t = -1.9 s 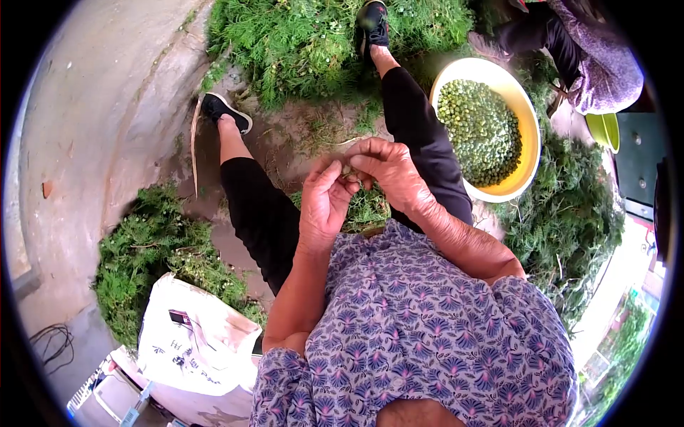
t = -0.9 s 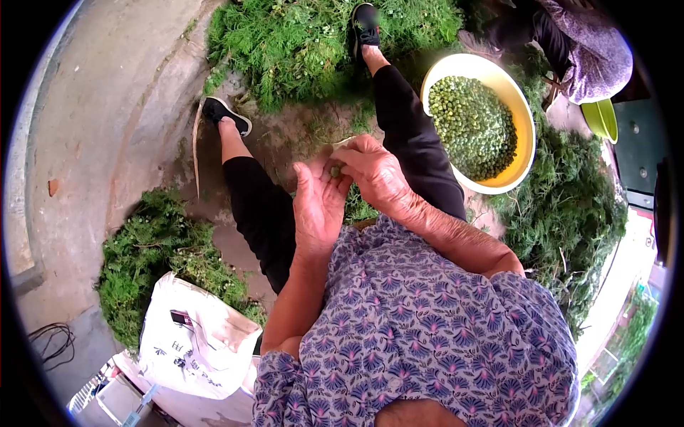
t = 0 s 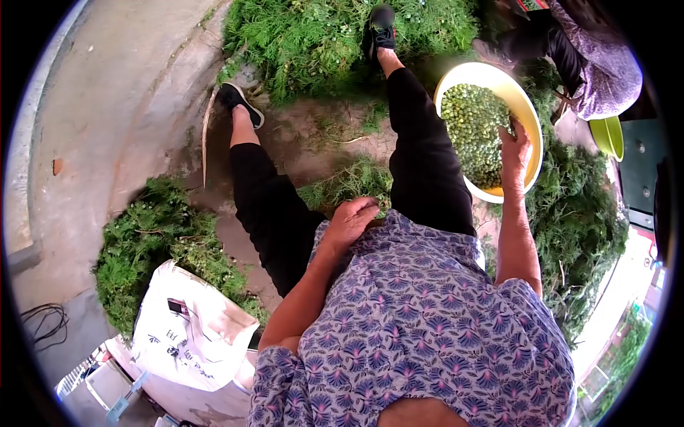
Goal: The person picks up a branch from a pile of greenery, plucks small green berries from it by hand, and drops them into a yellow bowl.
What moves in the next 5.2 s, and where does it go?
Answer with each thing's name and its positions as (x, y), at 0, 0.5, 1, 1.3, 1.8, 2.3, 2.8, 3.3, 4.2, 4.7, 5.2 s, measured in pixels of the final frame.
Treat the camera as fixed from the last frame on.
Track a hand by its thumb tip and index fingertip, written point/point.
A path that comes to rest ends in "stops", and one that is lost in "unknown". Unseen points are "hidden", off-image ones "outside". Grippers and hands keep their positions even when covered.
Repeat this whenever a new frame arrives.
tiny cypress tip with berry: hidden hidden hidden hidden hidden hidden hidden hidden (321, 141) (336, 109) (361, 160)
left hand: (377, 210)/(376, 203) (385, 212)/(380, 199) (387, 217)/(383, 200) (377, 216)/(372, 201) (379, 228)/(374, 214) (369, 225)/(362, 217) (333, 171)/(326, 161) (348, 156)/(345, 143) (317, 134)/(318, 134) (331, 111)/(331, 101) (362, 165)/(362, 155)
right hand: (500, 126)/(508, 116) (434, 149)/(434, 138) (435, 147)/(432, 140) (429, 145)/(427, 138) (422, 142)/(419, 136) (433, 140)/(432, 133) (428, 114)/(431, 106) (423, 110)/(425, 102) (419, 112)/(422, 102) (380, 106)/(378, 96) (370, 169)/(369, 161)

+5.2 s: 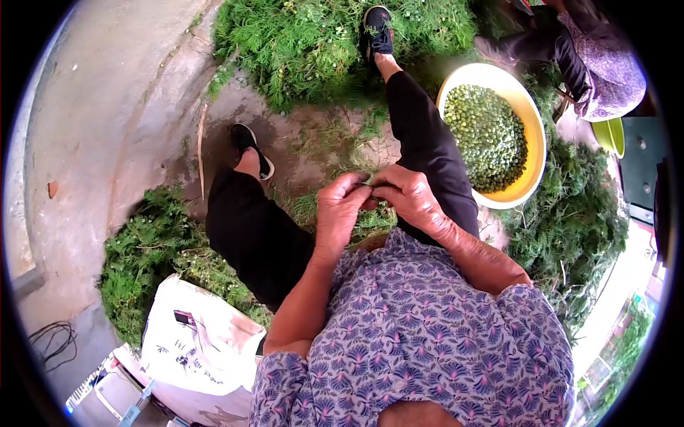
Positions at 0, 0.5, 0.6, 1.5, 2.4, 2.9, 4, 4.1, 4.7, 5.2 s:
yellow bowl of green berries: (492, 135) (492, 135) (492, 135) (492, 135) (502, 126) (502, 127) (495, 120) stops
left hand: (368, 188)/(367, 176) (404, 215)/(407, 207) (405, 222)/(407, 212) (398, 238)/(399, 218) (240, 210)/(256, 175) (241, 209)/(258, 174) (237, 134)/(256, 130) (241, 105)/(260, 100) (339, 18)/(346, 22) (291, 0)/(303, 1)
right hand: (377, 193)/(375, 184) (428, 178)/(427, 174) (432, 174)/(430, 170) (504, 166)/(506, 157) (490, 172)/(489, 167) (480, 175)/(478, 171) (509, 152)/(509, 149) (519, 135)/(517, 129) (381, 39)/(374, 38) (346, 62)/(344, 60)

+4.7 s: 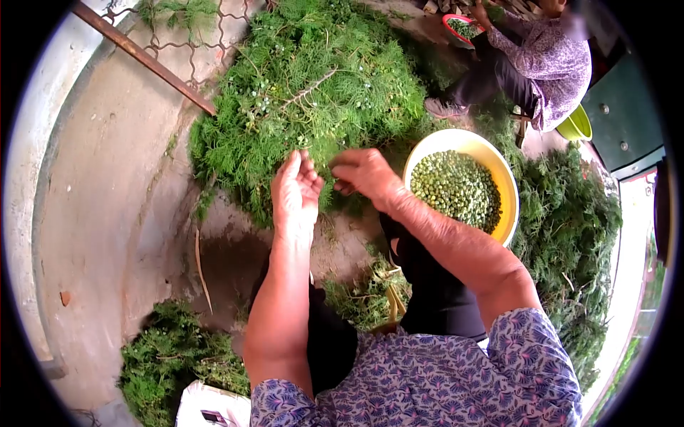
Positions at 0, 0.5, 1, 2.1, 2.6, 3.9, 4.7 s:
large cypress branch with berries: (299, 96) (299, 96) (299, 96) (299, 96) (299, 96) (283, 120) (311, 191)
left hand: (297, 156)/(304, 158) (252, 145)/(263, 144) (227, 152)/(236, 148) (205, 160)/(212, 154) (218, 154)/(226, 150) (201, 149)/(207, 146) (201, 229)/(201, 221)
right hand: (336, 171)/(330, 168) (312, 194)/(311, 190) (312, 219)/(308, 212) (340, 153)/(339, 147) (338, 83)/(333, 65) (326, 139)/(333, 142) (390, 283)/(382, 284)

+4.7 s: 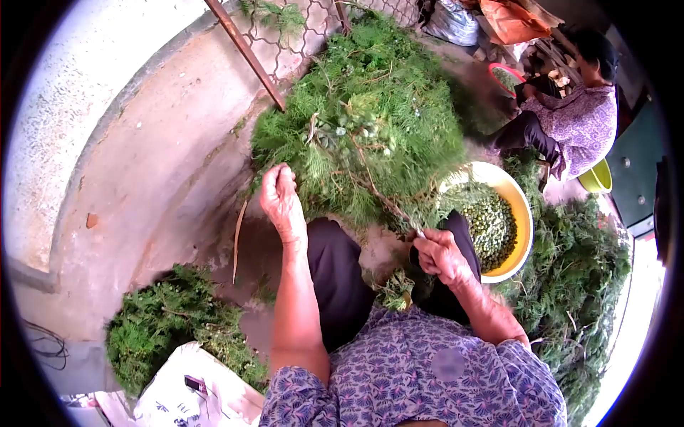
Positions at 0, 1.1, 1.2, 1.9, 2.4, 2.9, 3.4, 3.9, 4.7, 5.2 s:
large cypress branch with berries: (369, 171) (391, 217) (383, 219) hidden hidden hidden hidden hidden hidden hidden
thin forked cypress sprig: hidden (328, 217) (333, 215) (413, 233) (397, 243) (390, 241) (392, 252) (400, 259) (397, 266) (409, 266)
left hand: (286, 170)/(286, 166) (293, 195)/(297, 190) (295, 198)/(301, 194) (403, 281)/(403, 270) (386, 237)/(394, 239) (390, 244)/(390, 248) (398, 260)/(396, 257) (406, 261)/(403, 265) (398, 267)/(395, 269) (407, 269)/(406, 269)
right hand: (418, 242)/(411, 243) (395, 252)/(400, 263) (392, 257)/(390, 265) (418, 240)/(405, 242) (396, 269)/(387, 276) (390, 291)/(385, 290) (442, 249)/(446, 237) (409, 259)/(410, 248) (423, 246)/(416, 241) (435, 226)/(428, 228)

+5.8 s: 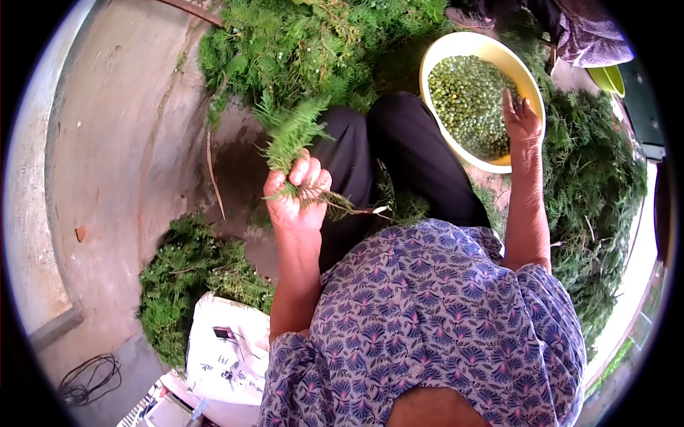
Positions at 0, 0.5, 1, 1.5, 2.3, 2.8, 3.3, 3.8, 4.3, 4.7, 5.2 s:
large cypress branch with berries: hidden hidden hidden hidden (368, 148) (369, 141) (370, 129) (365, 117) (365, 111) (371, 113) (359, 128)
thin forked cypress sprig: (299, 165) (276, 161) (543, 83) hidden hidden hidden hidden hidden hidden hidden hidden
left hand: (281, 172)/(293, 165) (249, 153)/(260, 155) (307, 117)/(316, 106) (423, 214)/(404, 212) (393, 217)/(397, 210) (374, 187)/(380, 185) (365, 177)/(370, 173) (342, 154)/(344, 148) (362, 97)/(338, 82) (360, 120)/(354, 106) (325, 131)/(333, 129)
right hand: (525, 98)/(517, 91) (385, 172)/(377, 135) (571, 133)/(566, 129) (518, 127)/(514, 117) (381, 182)/(381, 180) (392, 165)/(393, 168) (386, 163)/(389, 163) (388, 158)/(387, 158) (394, 182)/(392, 171) (392, 195)/(390, 177) (377, 208)/(381, 202)

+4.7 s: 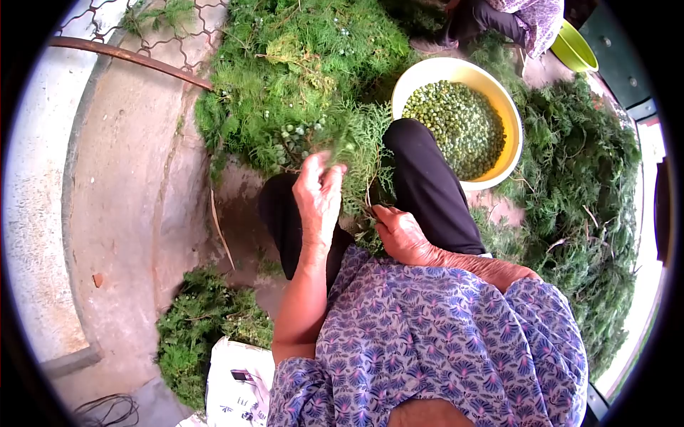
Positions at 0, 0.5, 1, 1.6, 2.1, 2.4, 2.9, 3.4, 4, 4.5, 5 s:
large cypress branch with berries: (347, 158) (338, 174) (358, 166) (350, 178) (335, 180) (323, 174) (311, 183) (307, 191) (323, 202) (334, 211) (341, 217)
left hand: (337, 166)/(331, 155) (310, 180)/(316, 177) (342, 185)/(345, 183) (301, 186)/(311, 186) (293, 203)/(302, 203) (300, 213)/(293, 202) (302, 180)/(294, 169) (272, 172)/(272, 174) (292, 182)/(295, 169) (316, 189)/(319, 182) (334, 196)/(337, 189)
right hand: (379, 227)/(375, 212) (364, 239)/(368, 234) (339, 186)/(340, 174) (400, 165)/(391, 161) (345, 179)/(342, 173) (337, 193)/(333, 175) (341, 207)/(325, 180) (342, 211)/(326, 181) (342, 163)/(337, 147) (331, 180)/(328, 179) (338, 178)/(332, 174)

